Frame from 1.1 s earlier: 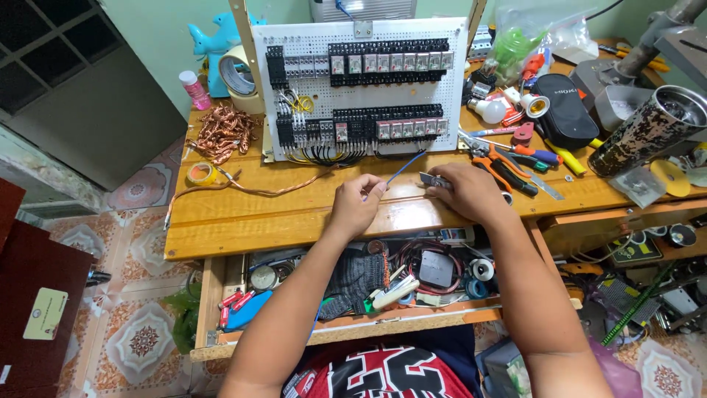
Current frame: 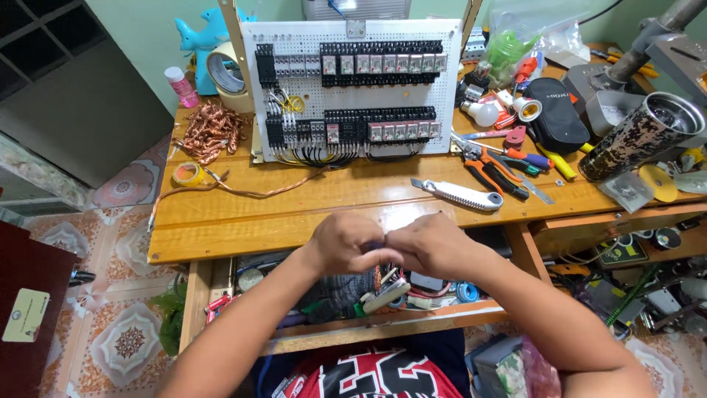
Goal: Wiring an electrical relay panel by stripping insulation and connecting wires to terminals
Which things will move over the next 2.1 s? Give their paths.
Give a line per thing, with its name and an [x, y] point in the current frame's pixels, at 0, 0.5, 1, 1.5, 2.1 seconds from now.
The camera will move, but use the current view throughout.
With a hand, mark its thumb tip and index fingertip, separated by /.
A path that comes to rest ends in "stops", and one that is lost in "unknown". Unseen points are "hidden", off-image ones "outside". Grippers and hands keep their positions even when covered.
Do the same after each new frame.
blue insulated wire: [376, 245] [384, 277] [372, 254] [362, 237] [365, 242]
left hand: [400, 251]/[376, 249] [390, 297]/[362, 294] [382, 233]/[380, 226] [363, 212]/[357, 209] [367, 216]/[363, 208]
right hand: [387, 249]/[391, 253] [389, 290]/[405, 293] [375, 256]/[386, 262] [370, 239]/[381, 262] [373, 248]/[383, 269]

